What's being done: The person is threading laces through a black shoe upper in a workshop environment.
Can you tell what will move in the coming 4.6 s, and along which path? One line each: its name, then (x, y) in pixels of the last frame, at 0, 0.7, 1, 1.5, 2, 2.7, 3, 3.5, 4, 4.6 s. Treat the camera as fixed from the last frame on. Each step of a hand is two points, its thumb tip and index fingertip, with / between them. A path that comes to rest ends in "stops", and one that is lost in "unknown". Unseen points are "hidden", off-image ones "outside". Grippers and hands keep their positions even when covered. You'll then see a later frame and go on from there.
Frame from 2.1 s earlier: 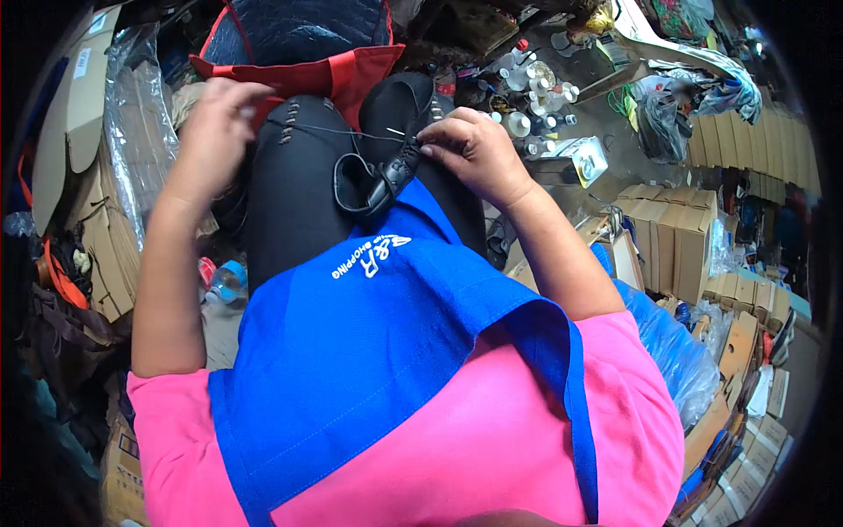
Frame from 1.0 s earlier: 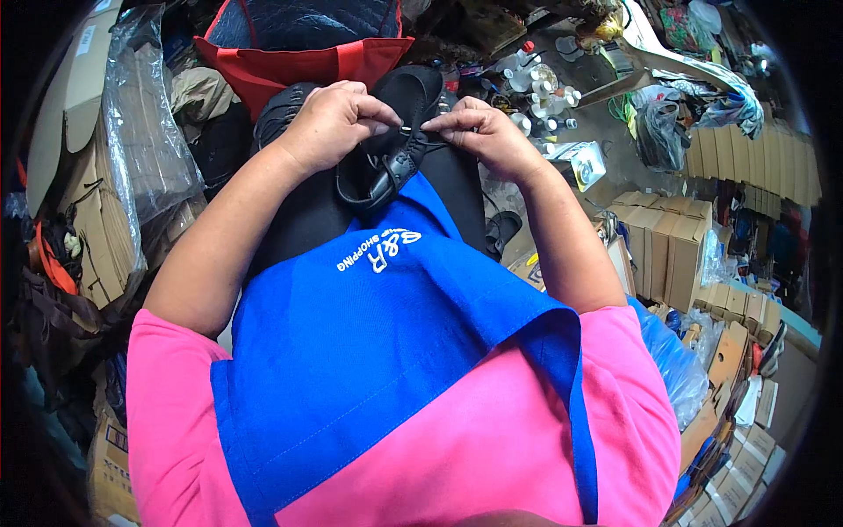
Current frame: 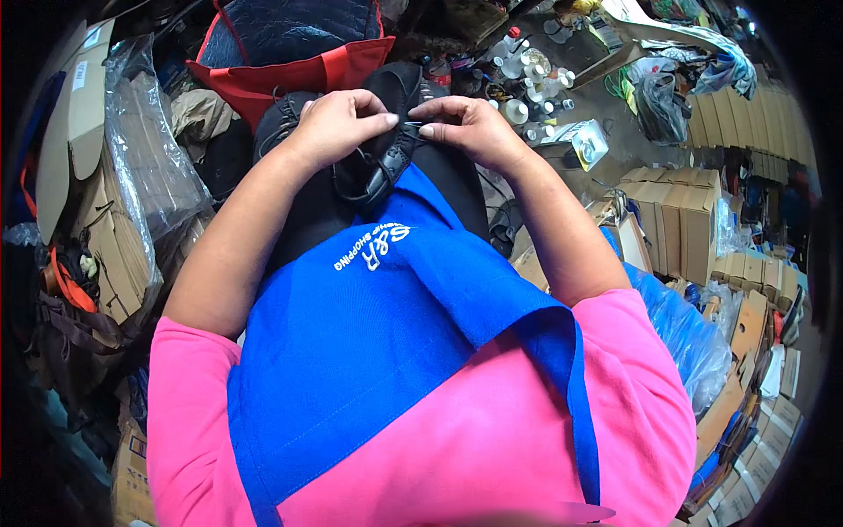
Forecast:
black shoe upper: (385, 145) (386, 139) (385, 140) (384, 141) (384, 136) (388, 135) (387, 139) (388, 137) (386, 134) (373, 131)
thin black lace: (403, 123) (393, 123) (402, 124) (401, 117) (387, 121) (382, 119) (433, 138) (438, 136) (390, 117) (364, 121)
metal lacing needle: (412, 123) (412, 124) (413, 124) (410, 124) (410, 122) (408, 122) (426, 120) (424, 118) (482, 82) (568, 39)
left hand: (387, 125)/(378, 119) (378, 123)/(376, 122) (385, 129)/(384, 114) (389, 97)/(385, 90) (364, 133)/(370, 114) (360, 132)/(354, 125) (370, 125)/(374, 119) (369, 124)/(374, 119) (362, 128)/(364, 124) (316, 131)/(320, 125)
right hand: (424, 131)/(413, 115) (428, 136)/(410, 118) (426, 135)/(409, 117) (423, 137)/(406, 119) (421, 135)/(407, 117) (421, 125)/(427, 120) (462, 144)/(462, 141) (480, 118)/(485, 118) (431, 128)/(424, 123) (600, 28)/(587, 16)

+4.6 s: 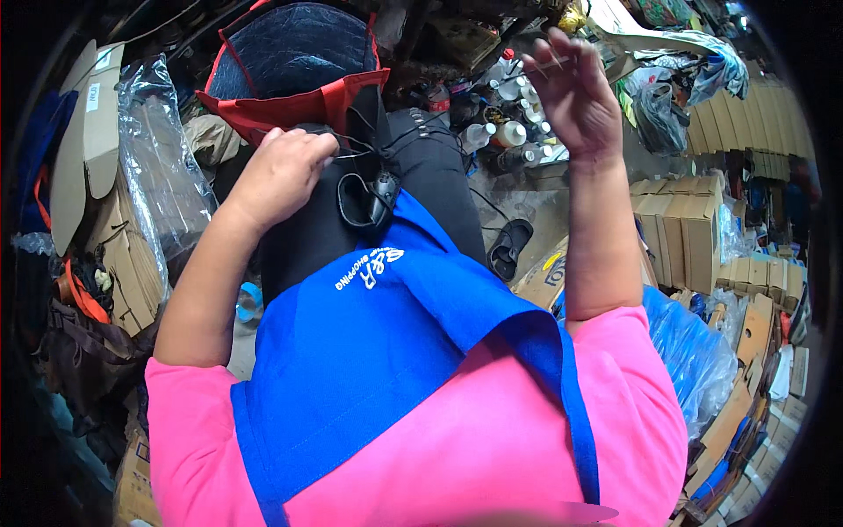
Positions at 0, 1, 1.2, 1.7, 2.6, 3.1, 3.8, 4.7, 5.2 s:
thin black lace: (362, 153) (377, 151) (360, 147) (365, 148) (357, 150) (402, 144) stops
metal lacing needle: (553, 63) hidden hidden hidden hidden (411, 139) hidden hidden hidden
left hand: (320, 161)/(324, 156) (330, 189)/(324, 188) (133, 197)/(131, 184) (323, 170)/(332, 131) (247, 156)/(247, 159) (387, 146)/(387, 127) (396, 142)/(394, 138) (384, 154)/(404, 148) (370, 138)/(370, 106)
right hand: (584, 49)/(570, 38) (459, 143)/(437, 143) (585, 136)/(583, 127) (449, 164)/(435, 136) (444, 142)/(448, 149) (426, 139)/(415, 129) (416, 151)/(412, 141) (416, 153)/(416, 150) (415, 146)/(414, 137)

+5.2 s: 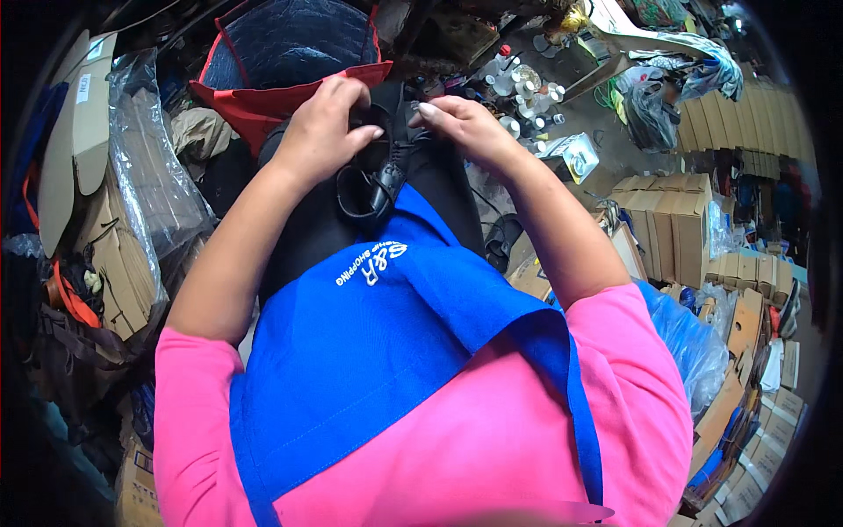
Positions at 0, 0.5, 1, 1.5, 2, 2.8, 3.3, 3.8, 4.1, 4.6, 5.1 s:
black shoe upper: (379, 158) (373, 157) (373, 157) (391, 151) (396, 159) (392, 165) stops
thin black lace: (400, 140) (356, 127) (338, 127) (429, 162) (429, 162) (429, 162) hidden hidden hidden (361, 164) (381, 139)
metal lacing needle: hidden (467, 114) (487, 145) hidden hidden (427, 147) (427, 158) (417, 153) (418, 153) (397, 148) (399, 151)
left hand: (366, 132)/(367, 99) (280, 92)/(290, 98) (253, 97)/(263, 111) (390, 204)/(372, 168) (383, 209)/(375, 178) (399, 137)/(416, 112) (406, 143)/(412, 127) (399, 143)/(419, 136) (395, 148)/(420, 134) (341, 146)/(376, 117) (369, 163)/(379, 149)
right hand: (412, 140)/(410, 131) (495, 89)/(471, 91) (495, 121)/(483, 139) (393, 118)/(400, 89) (403, 133)/(427, 133) (448, 161)/(444, 153) (440, 164)/(430, 155) (433, 165)/(420, 153) (429, 161)/(418, 150) (428, 174)/(415, 157) (432, 167)/(414, 153)

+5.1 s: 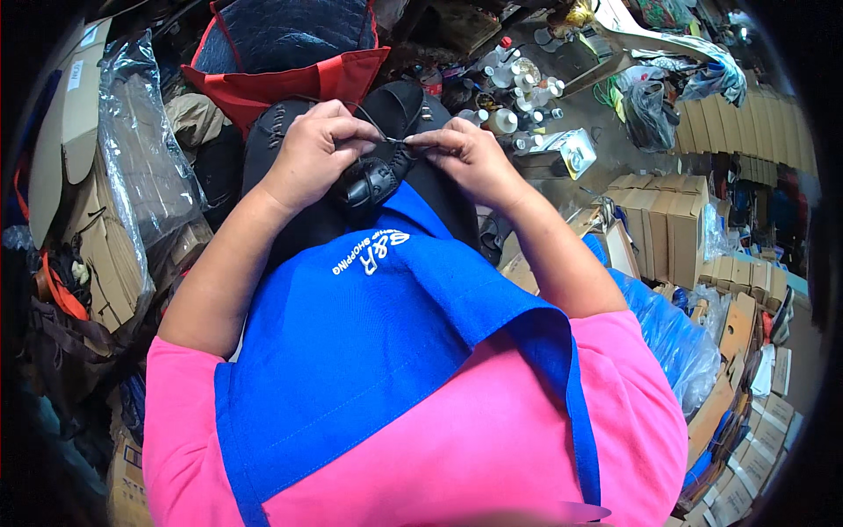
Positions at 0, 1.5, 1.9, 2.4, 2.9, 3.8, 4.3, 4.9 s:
black shoe upper: (383, 154) (381, 155) (382, 159) (382, 153) (387, 152) (397, 139) stops
thin black lace: (377, 126) (382, 138) (394, 141) (424, 155) (432, 140) (434, 174) (356, 137) (368, 139)
metal lacing needle: (395, 140) (401, 138) (410, 137) (422, 137) (427, 128) hidden hidden hidden
left hand: (364, 150)/(375, 137) (362, 144)/(371, 125) (385, 147)/(380, 138) (368, 137)/(368, 131) (372, 138)/(372, 132) (354, 181)/(357, 189) unknown
right hand: (429, 157)/(411, 142) (418, 158)/(408, 136) (403, 145)/(406, 141) (441, 183)/(450, 167) (463, 109)/(463, 97) (460, 92)/(438, 101) (623, 217)/(626, 205) (444, 149)/(460, 148)

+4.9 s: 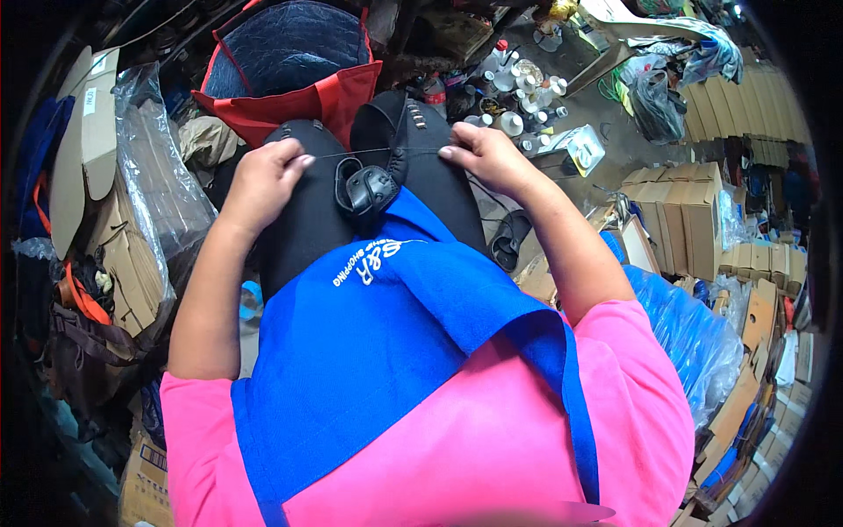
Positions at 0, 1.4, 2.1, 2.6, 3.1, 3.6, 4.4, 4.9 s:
thin black lace: (369, 150) (398, 150) hidden hidden (366, 146) (349, 143) (359, 158) (359, 158)
left hand: (309, 161)/(299, 162) (387, 146)/(396, 141) (376, 150)/(391, 139) (375, 132)/(373, 104) (329, 149)/(334, 135) (246, 97)/(246, 119) (375, 212)/(371, 179) (387, 137)/(392, 113)
right hand: (444, 155)/(460, 153) (417, 153)/(413, 147) (410, 153)/(409, 149) (405, 149)/(411, 145) (485, 95)/(468, 105) (490, 110)/(490, 137) (407, 128)/(432, 115) (403, 142)/(425, 130)

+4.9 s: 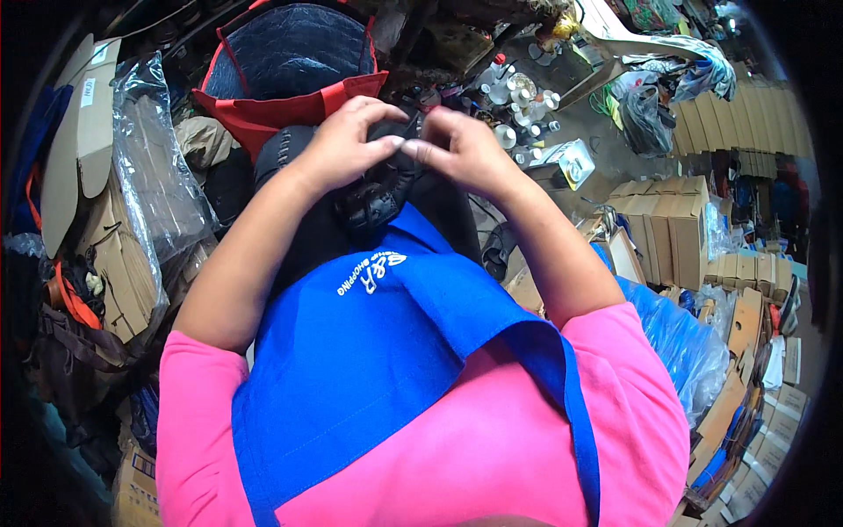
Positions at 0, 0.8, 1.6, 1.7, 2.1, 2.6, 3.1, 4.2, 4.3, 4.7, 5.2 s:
thin black lace: (363, 168) (363, 168) hidden hidden hidden hidden hidden hidden hidden (381, 166) (358, 159)
metal lacing needle: hidden (442, 177) (423, 169) (423, 169) (424, 168) hidden hidden hidden hidden hidden (399, 160)
left hand: (392, 148)/(397, 124) (409, 155)/(413, 128) (399, 155)/(417, 149) (400, 156)/(418, 150) (403, 157)/(420, 150) (403, 157)/(419, 153) (397, 160)/(421, 153) (404, 158)/(421, 151) (399, 161)/(420, 151) (354, 159)/(378, 101) (288, 165)/(318, 136)
right hand: (408, 153)/(429, 142) (451, 194)/(473, 200) (444, 179)/(427, 168) (442, 180)/(425, 170) (446, 176)/(428, 166) (448, 172)/(422, 162) (450, 174)/(429, 163) (444, 171)/(423, 161) (442, 167)/(422, 161) (434, 177)/(421, 165) (430, 190)/(414, 170)

